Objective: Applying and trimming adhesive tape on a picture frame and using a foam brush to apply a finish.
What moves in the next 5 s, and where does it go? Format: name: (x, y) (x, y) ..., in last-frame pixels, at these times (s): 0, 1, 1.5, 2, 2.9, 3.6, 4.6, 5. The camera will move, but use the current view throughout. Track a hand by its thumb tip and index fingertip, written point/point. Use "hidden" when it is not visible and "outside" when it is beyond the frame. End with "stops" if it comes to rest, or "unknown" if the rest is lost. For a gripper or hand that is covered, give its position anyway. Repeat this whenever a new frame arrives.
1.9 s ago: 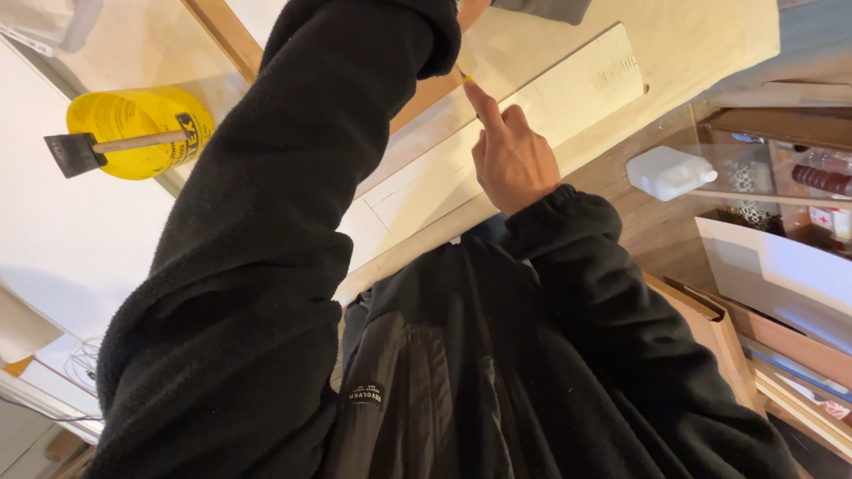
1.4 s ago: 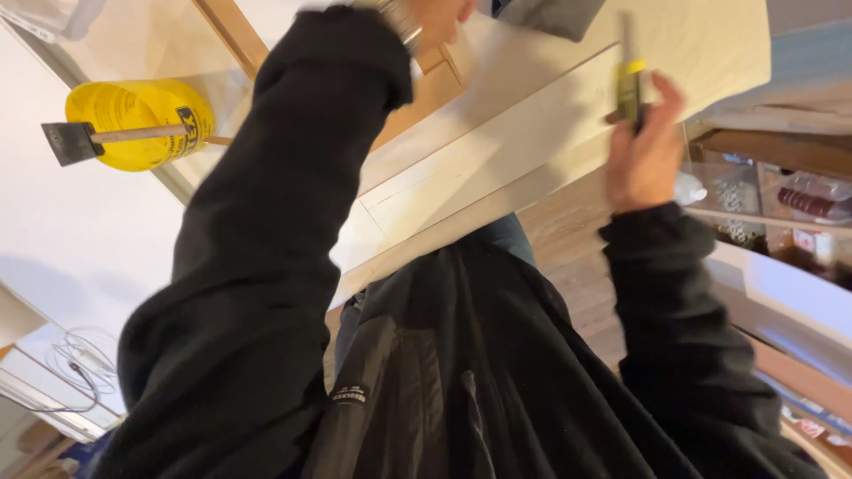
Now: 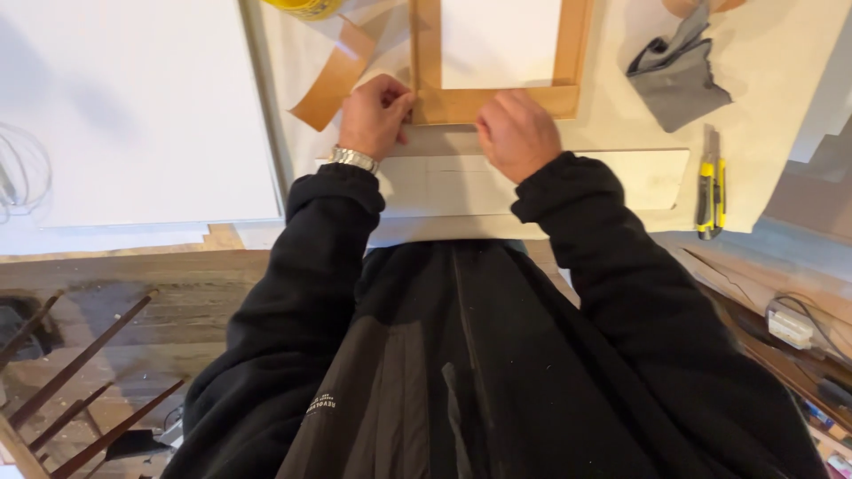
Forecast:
small wooden block: hidden hidden hidden hidden hidden hidden (445, 115) (515, 116)
left hand: (411, 96)/(408, 99) (403, 93)/(398, 97) (398, 90)/(395, 94) (398, 87)/(394, 93) (398, 83)/(396, 86) (400, 77)/(397, 81) (400, 83)/(396, 87) (400, 87)/(395, 91)
right hand: (482, 122)/(492, 125) (490, 118)/(497, 121) (559, 117)/(566, 116) (476, 113)/(480, 118) outside outside (449, 137)/(436, 98) (512, 140)/(505, 101)

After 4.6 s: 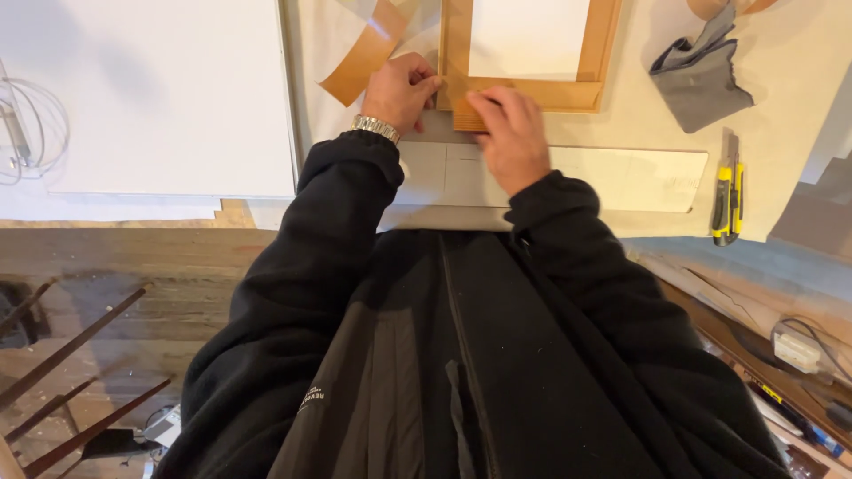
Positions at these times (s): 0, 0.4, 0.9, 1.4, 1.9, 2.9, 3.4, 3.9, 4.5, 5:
small wooden block: (482, 113) (551, 119) (478, 114) (538, 110) (494, 114) (490, 112) (502, 111) (506, 105) (459, 105) (457, 105)
left hand: (437, 79)/(431, 83) (436, 83)/(430, 87) (435, 83)/(428, 88) (432, 81)/(427, 81) (440, 59)/(426, 67) (440, 61)/(425, 64) (437, 63)/(421, 65) (435, 58)/(420, 62) stops
right hand: (483, 136)/(475, 94) (545, 143)/(544, 103) (477, 140)/(469, 97) (532, 135)/(528, 95) (490, 141)/(486, 103) (486, 130)/(482, 98) (495, 128)/(493, 100) (502, 119)/(498, 94) (455, 120)/(449, 94) (452, 124)/(449, 86)

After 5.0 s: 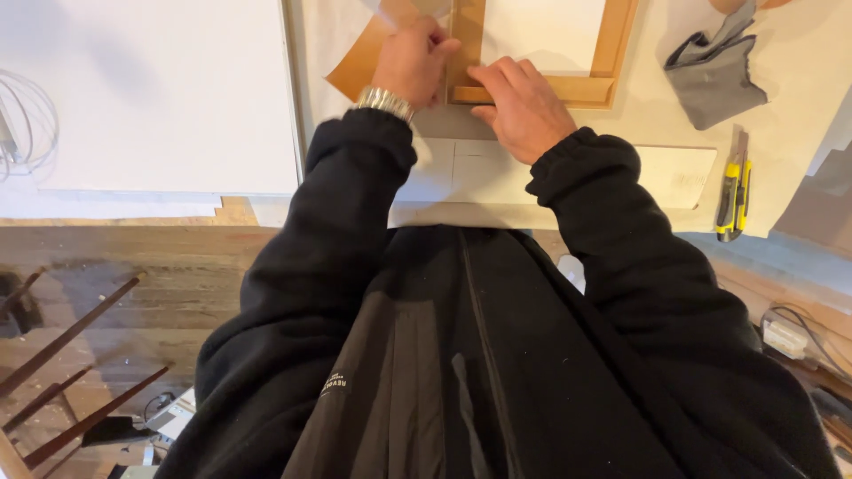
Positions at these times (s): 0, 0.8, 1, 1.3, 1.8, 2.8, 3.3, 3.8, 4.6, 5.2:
small wooden block: (485, 94) (564, 90) (617, 87) (645, 85) (638, 85) (506, 89) (471, 91) (545, 57) (539, 65) (525, 74)
left hand: (456, 44)/(440, 47) (521, 110)/(518, 87) (561, 108)/(565, 85) (577, 100)/(581, 84) (571, 92)/(573, 85) (447, 109)/(451, 69) (447, 108)/(450, 78) (441, 110)/(431, 55) (435, 103)/(422, 69) (431, 104)/(431, 63)
right hand: (478, 114)/(477, 74) (581, 137)/(625, 73) (589, 134)/(633, 67) (596, 124)/(628, 70) (612, 96)/(612, 87) (495, 112)/(498, 90) (472, 105)/(477, 83) (554, 70)/(536, 59) (500, 105)/(524, 54) (522, 109)/(528, 67)

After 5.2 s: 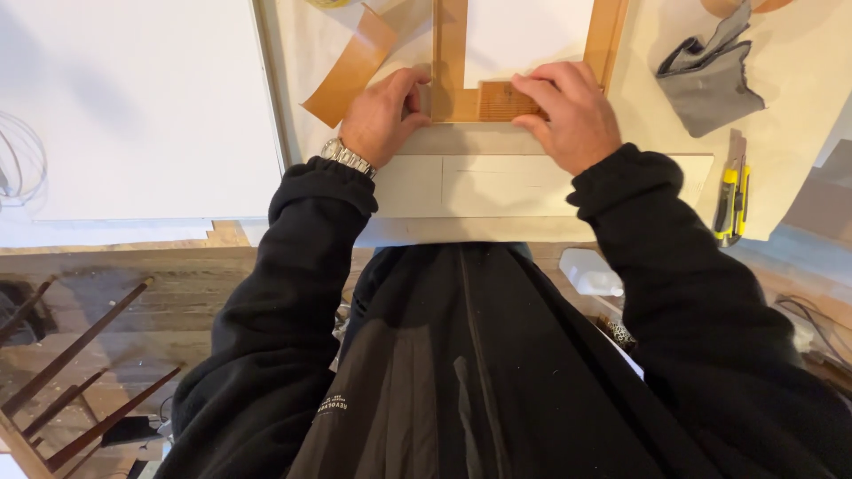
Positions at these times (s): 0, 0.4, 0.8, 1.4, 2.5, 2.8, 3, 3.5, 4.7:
small wooden block: (513, 101) (468, 102) (475, 101) (569, 95) (807, 81) (811, 91) stops
gray cloth: (708, 81) (708, 81) (708, 81) (708, 81) (708, 81) (671, 72) (667, 120) (624, 104) (606, 127)
left hand: (425, 121)/(422, 82) (424, 124)/(423, 80) (448, 128)/(470, 87) (527, 114)/(558, 79) (492, 130)/(467, 143) (498, 162)/(467, 173) (479, 150)/(465, 153) (510, 118)/(519, 99) (438, 82)/(428, 71)
right hand: (515, 124)/(519, 83) (471, 128)/(469, 82) (560, 126)/(604, 63) (552, 140)/(603, 66) (753, 101)/(828, 71) (650, 93)/(698, 58) (651, 134)/(677, 113) (615, 120)/(633, 106) (598, 141)/(613, 134)

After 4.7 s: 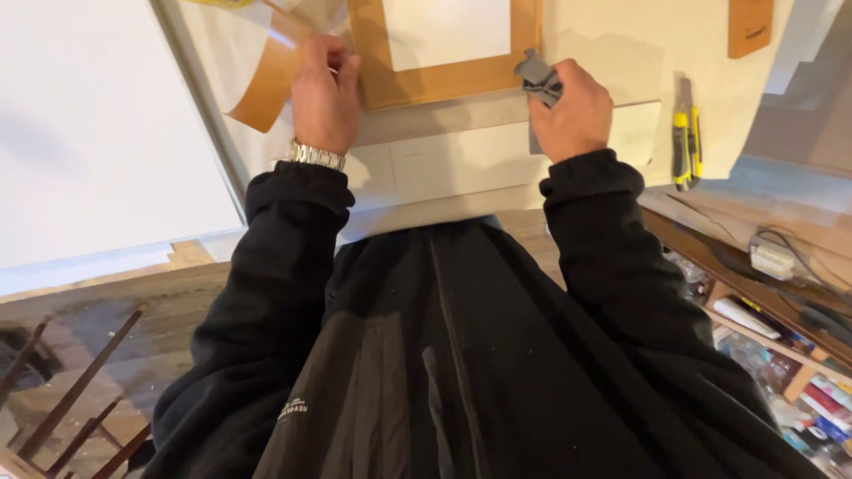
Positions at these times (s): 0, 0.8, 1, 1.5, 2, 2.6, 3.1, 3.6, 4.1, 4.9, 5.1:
gray cloth: (539, 82) (416, 115) (374, 120) (375, 109) (325, 13) (365, 39) (362, 93) (358, 104) (394, 94) (535, 58) (627, 34)
left hand: (357, 63)/(345, 53) (352, 63)/(346, 70) (351, 63)/(345, 72) (358, 115)/(354, 119) (350, 131)/(349, 137) (348, 114)/(346, 121) (350, 88)/(350, 92) (341, 108)/(342, 95) (349, 95)/(339, 104) (422, 136)/(430, 99) (422, 133)/(429, 98)
right hand: (536, 98)/(549, 89) (418, 131)/(433, 115) (384, 140)/(398, 121) (387, 95)/(380, 85) outside/(345, 2) (375, 24)/(377, 24) (371, 68)/(373, 72) (390, 98)/(382, 89) (431, 83)/(423, 79) (526, 72)/(553, 48) (610, 44)/(655, 2)

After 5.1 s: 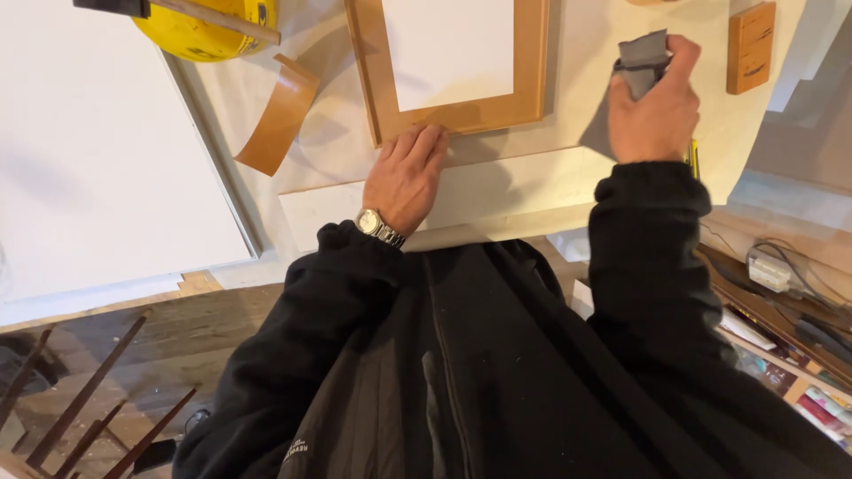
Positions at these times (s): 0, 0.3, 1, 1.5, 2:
gray cloth: (638, 71) (542, 130) (508, 137) (405, 108) (512, 2)
left hand: (433, 164)/(441, 131) (436, 164)/(444, 131) (434, 162)/(435, 135) (371, 127)/(364, 116) (376, 121)/(367, 117)
right hand: (620, 77)/(666, 40) (538, 151)/(566, 84) (503, 151)/(505, 73) (422, 126)/(388, 115) (533, 6)/outside

